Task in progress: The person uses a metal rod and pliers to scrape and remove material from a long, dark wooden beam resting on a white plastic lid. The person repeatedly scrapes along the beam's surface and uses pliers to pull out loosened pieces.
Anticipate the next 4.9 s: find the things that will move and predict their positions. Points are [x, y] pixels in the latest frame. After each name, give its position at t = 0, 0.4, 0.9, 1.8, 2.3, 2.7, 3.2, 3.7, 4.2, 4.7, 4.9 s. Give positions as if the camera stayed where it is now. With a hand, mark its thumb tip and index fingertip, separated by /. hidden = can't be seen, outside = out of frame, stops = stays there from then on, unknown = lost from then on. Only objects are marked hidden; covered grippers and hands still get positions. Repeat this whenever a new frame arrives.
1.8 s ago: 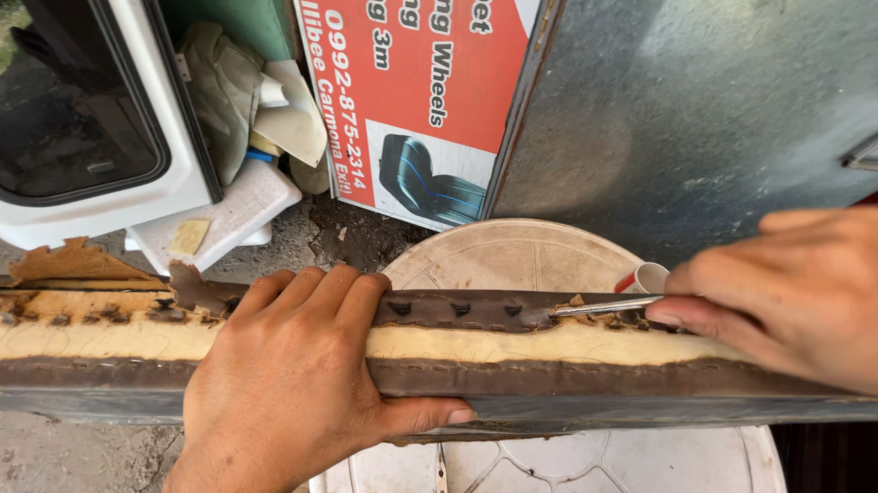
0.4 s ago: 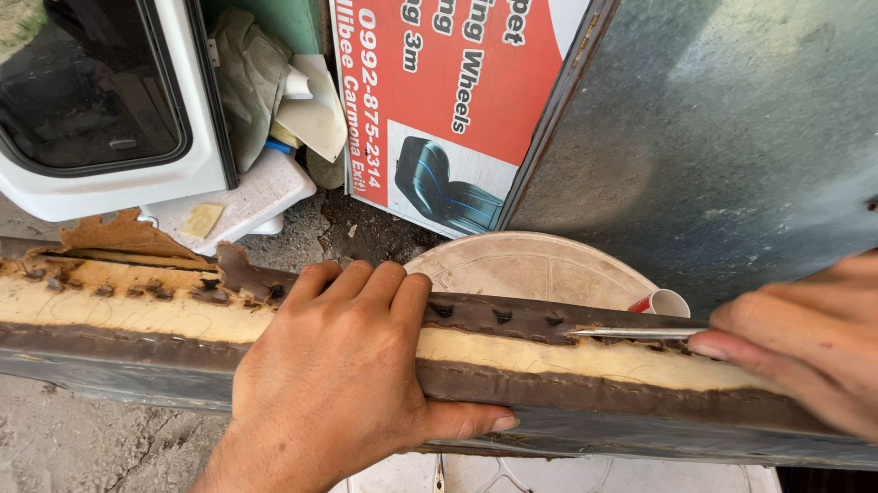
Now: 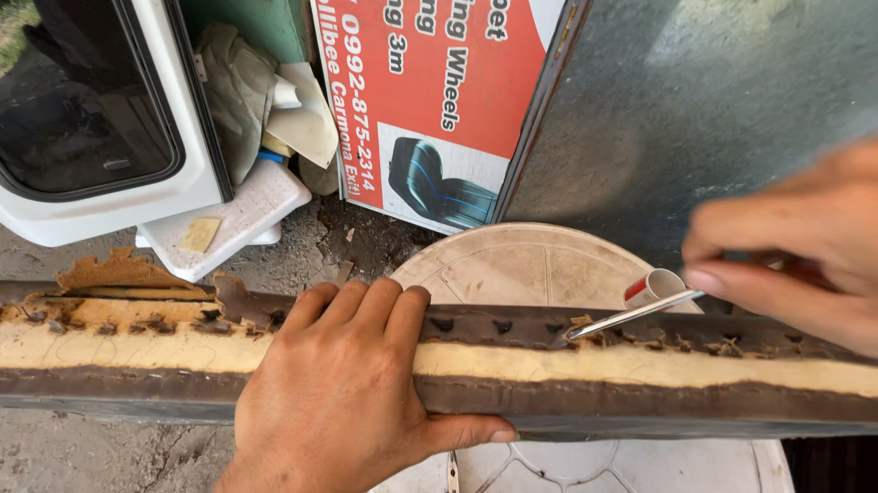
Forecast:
flat-tipped metal rod tool: [658, 304] [665, 351] [643, 328] [629, 332] [634, 328] [628, 374] [608, 384] [599, 387] [609, 359] [619, 360] [622, 360]
left hand: [497, 446]/[398, 331] [440, 444]/[367, 312] [451, 442]/[369, 324] [459, 440]/[375, 322] [449, 452]/[382, 305] [439, 460]/[366, 343] [441, 459]/[369, 330] [454, 454]/[373, 326] [447, 450]/[377, 316] [450, 462]/[376, 325] [451, 468]/[378, 327]
right hand: [689, 278]/[694, 287] [722, 363]/[686, 336] [687, 352]/[655, 329] [654, 347]/[633, 326] [657, 346]/[655, 332] [670, 391]/[667, 386] [663, 431]/[655, 398] [660, 452]/[638, 407] [693, 402]/[655, 366] [692, 397]/[653, 368] [692, 388]/[659, 359]

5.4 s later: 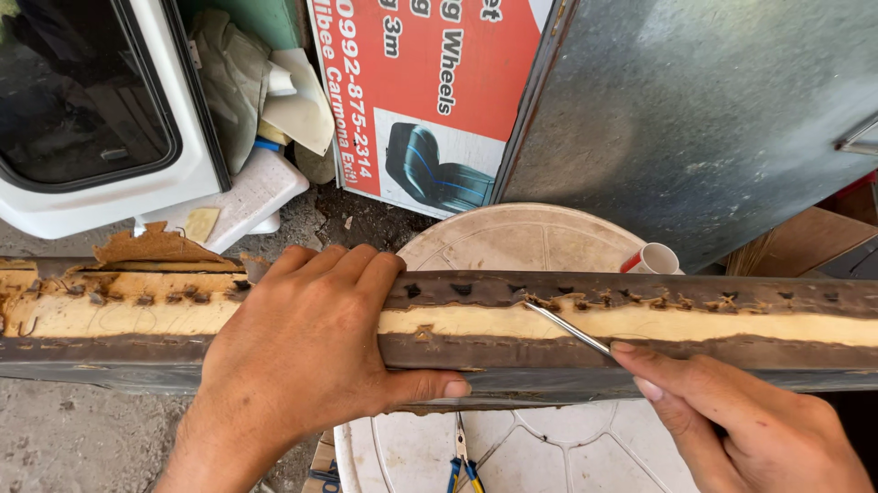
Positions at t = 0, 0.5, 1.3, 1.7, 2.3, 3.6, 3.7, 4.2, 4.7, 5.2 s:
long wooden beam with torn dark upholstery: [483, 341] [486, 340] [491, 333] [491, 335] [474, 329] [471, 329] [477, 326] [495, 334] stops
flat-tipped metal rod tool: [593, 342] [602, 348] [612, 331] [642, 306] [615, 254] [623, 312] [613, 318] [611, 349] [626, 366] [622, 341]
left hand: [463, 408]/[381, 292] [461, 402]/[380, 294] [463, 395]/[381, 294] [467, 404]/[382, 299] [450, 381]/[367, 283] [453, 391]/[371, 278] [461, 388]/[377, 277] [479, 393]/[388, 300] [474, 403]/[387, 290] [477, 402]/[388, 301]
right hand: [651, 393]/[634, 352] [666, 399]/[647, 362] [681, 376]/[648, 334] [688, 318]/[680, 297] [659, 283]/[670, 261] [699, 362]/[646, 309] [703, 372]/[651, 315] [694, 393]/[639, 350] [688, 423]/[657, 361] [719, 390]/[657, 343]

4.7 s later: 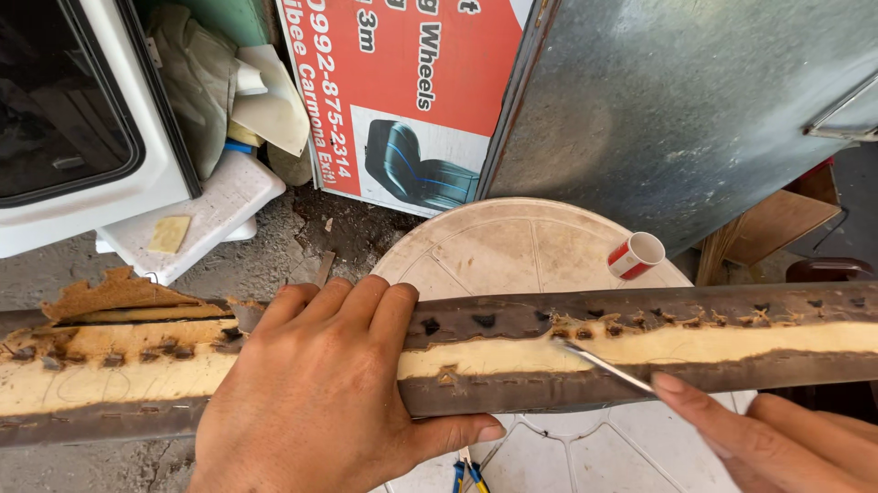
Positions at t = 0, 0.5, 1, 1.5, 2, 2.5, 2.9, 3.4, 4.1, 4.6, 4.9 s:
flat-tipped metal rod tool: [631, 378] [624, 350] [597, 348] [600, 366] [596, 324] [639, 286] [623, 301] [561, 297] [618, 297] [564, 290] [601, 321]
left hand: [486, 440]/[386, 317] [489, 438]/[387, 329] [491, 429]/[392, 311] [490, 436]/[389, 325] [500, 438]/[393, 331] [497, 432]/[395, 331] [499, 438]/[393, 325] [496, 429]/[387, 331] [424, 417]/[323, 319] [414, 419]/[315, 317] [409, 420]/[315, 306]
right hand: [696, 434]/[663, 373] [724, 399]/[660, 353] [691, 421]/[642, 355] [661, 425]/[645, 370] [680, 359]/[614, 316] [705, 314]/[710, 289] [655, 299]/[668, 293] [634, 300]/[651, 262] [652, 308]/[653, 285] [651, 311]/[625, 267] [696, 370]/[633, 317]

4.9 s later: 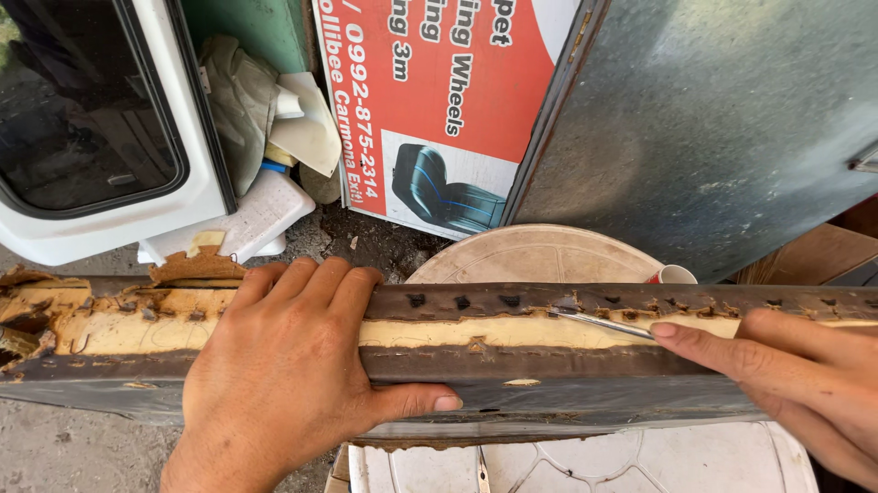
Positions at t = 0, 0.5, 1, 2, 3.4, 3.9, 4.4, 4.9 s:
long wooden beam with torn dark upholstery: [532, 360] [535, 355] [529, 357] [536, 366] [541, 351] [550, 346] [549, 347] [544, 351]
flat-tipped metal rod tool: [628, 329] [643, 299] [647, 295] [636, 289] [570, 322] [656, 332] [618, 275] [630, 302]
left hand: [447, 408]/[359, 301] [462, 413]/[362, 311] [460, 407]/[361, 315] [465, 420]/[368, 311] [470, 423]/[374, 304] [471, 414]/[372, 298] [477, 415]/[376, 311] [473, 414]/[371, 318]
right hand: [726, 379]/[661, 324] [675, 311]/[658, 281] [656, 323]/[643, 295] [613, 276]/[635, 268] [581, 303]/[596, 303] [712, 349]/[664, 322] [631, 249]/[653, 256] [645, 273]/[674, 288]

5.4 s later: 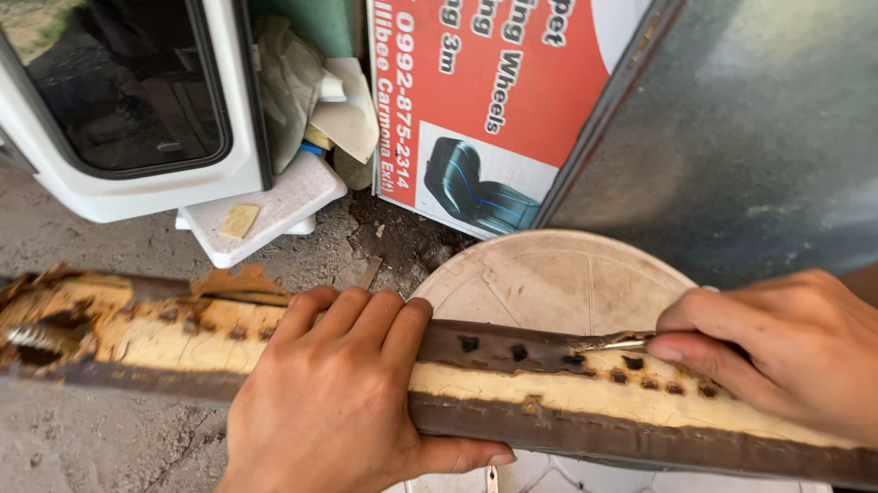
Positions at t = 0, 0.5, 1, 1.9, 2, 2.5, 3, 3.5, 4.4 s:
long wooden beam with torn dark upholstery: [579, 401] [572, 403] [572, 404] [568, 401] [561, 391] [544, 385] [568, 395] [573, 397] [561, 400]
flat-tipped metal rod tool: [634, 344] [622, 328] [612, 340] [625, 335] [618, 329] [604, 298] [593, 328] [583, 295] [560, 304]
left hand: [509, 460]/[407, 323] [496, 453]/[401, 317] [503, 454]/[396, 333] [460, 457]/[364, 302] [463, 443]/[366, 314] [461, 437]/[362, 320] [440, 435]/[343, 309] [446, 438]/[343, 306] [444, 445]/[345, 317]
right hand: [672, 352]/[672, 338] [677, 349]/[710, 337] [640, 366]/[641, 343] [653, 348]/[654, 341] [648, 348]/[651, 339] [631, 306]/[639, 301] [618, 348]/[618, 330] [616, 326]/[587, 304] [643, 306]/[617, 304]

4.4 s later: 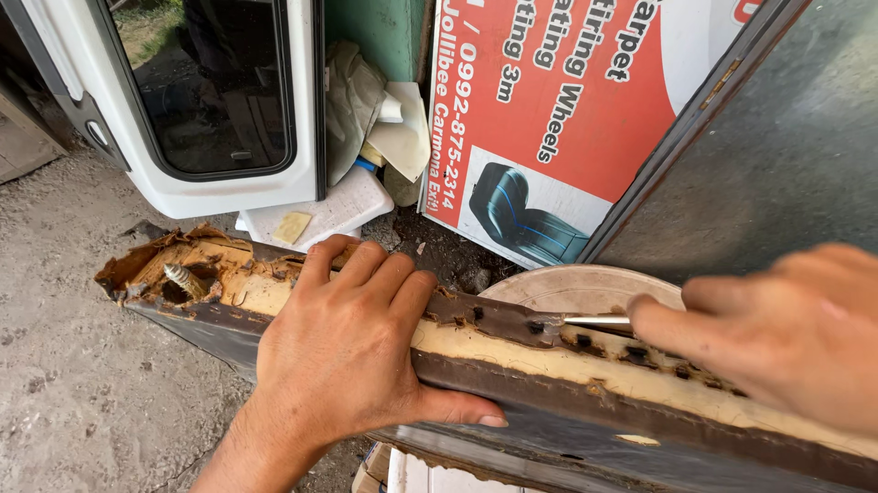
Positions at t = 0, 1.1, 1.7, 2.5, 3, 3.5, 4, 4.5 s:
long wooden beam with torn dark upholstery: [617, 404] [619, 393] [631, 396] [610, 391] [609, 405] [619, 423] [623, 414] [586, 286]
flat-tipped metal rod tool: [610, 320] [595, 315] [579, 338] [565, 329] [552, 316] [633, 324] outside [626, 447]
left hand: [499, 434]/[412, 306] [502, 430]/[423, 292] [493, 432]/[412, 293] [495, 435]/[407, 305] [493, 443]/[412, 304] [461, 347]/[472, 293] [467, 330]/[443, 323] [353, 168]/[336, 212]
right hand: [699, 330]/[670, 326] [703, 336]/[628, 293] [676, 387]/[623, 333] [641, 377]/[581, 325] [693, 352]/[584, 303] [672, 357]/[667, 333] outside [607, 467]/[636, 440]

